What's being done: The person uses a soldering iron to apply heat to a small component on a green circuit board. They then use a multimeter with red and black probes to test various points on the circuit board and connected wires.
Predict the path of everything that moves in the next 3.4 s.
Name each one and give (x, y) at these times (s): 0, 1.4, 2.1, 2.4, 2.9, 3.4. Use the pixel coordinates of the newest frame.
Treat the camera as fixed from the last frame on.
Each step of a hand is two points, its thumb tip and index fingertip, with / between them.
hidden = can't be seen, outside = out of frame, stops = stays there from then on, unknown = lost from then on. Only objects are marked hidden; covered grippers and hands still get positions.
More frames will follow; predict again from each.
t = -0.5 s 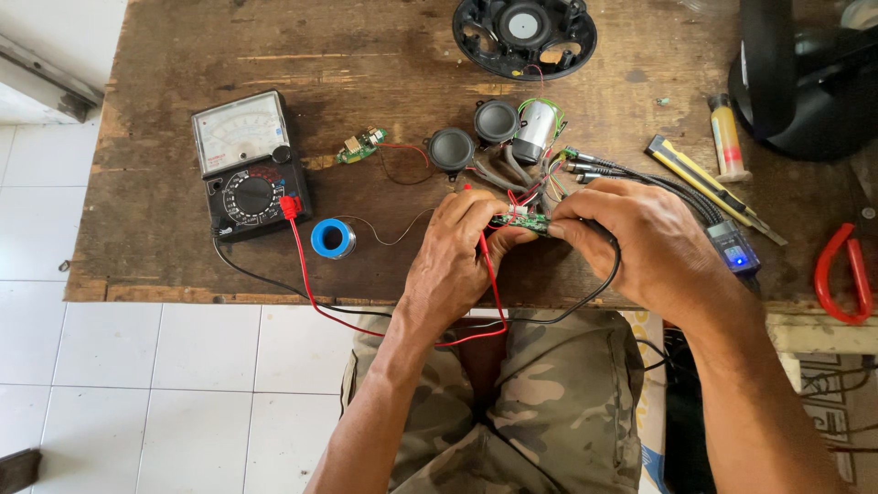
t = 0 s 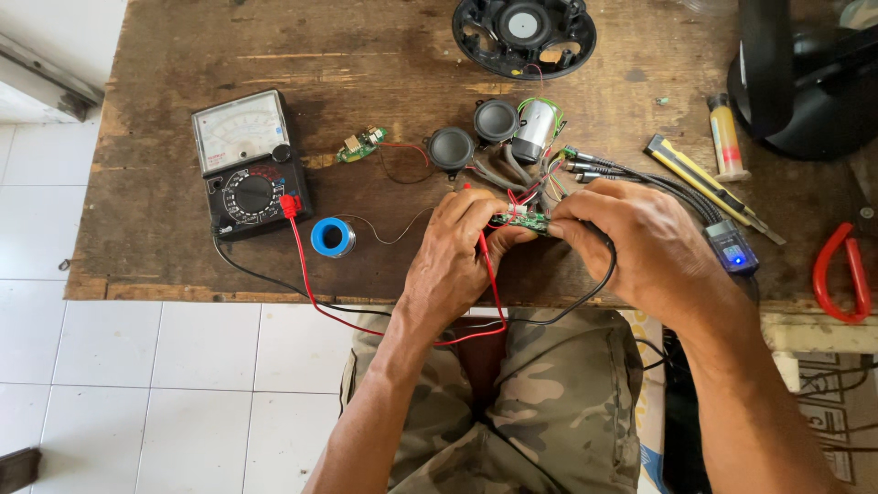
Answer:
large green circuit board: (521, 220) (566, 227) stops
red multimeter probe: (481, 237) (529, 193) (504, 199) (563, 194) (533, 194) (533, 195)
black multimeter probe: (590, 226) (615, 137) (628, 163) (643, 161) (647, 170) (646, 169)
small green connector board: hidden (572, 161) (584, 153) (588, 153) (575, 152) (576, 152)
black charging cable plug: (582, 156) hidden hidden (609, 158) (610, 160) (602, 156)
left hand: (526, 231)/(510, 214) (568, 159)/(567, 133) (540, 162)/(544, 152) (595, 161)/(598, 128) (573, 164)/(581, 137) (574, 169)/(585, 134)
right hand: (554, 225)/(553, 223) (586, 175)/(592, 160) (593, 160)/(592, 146) (597, 164)/(602, 143) (609, 163)/(610, 150) (601, 162)/(602, 146)

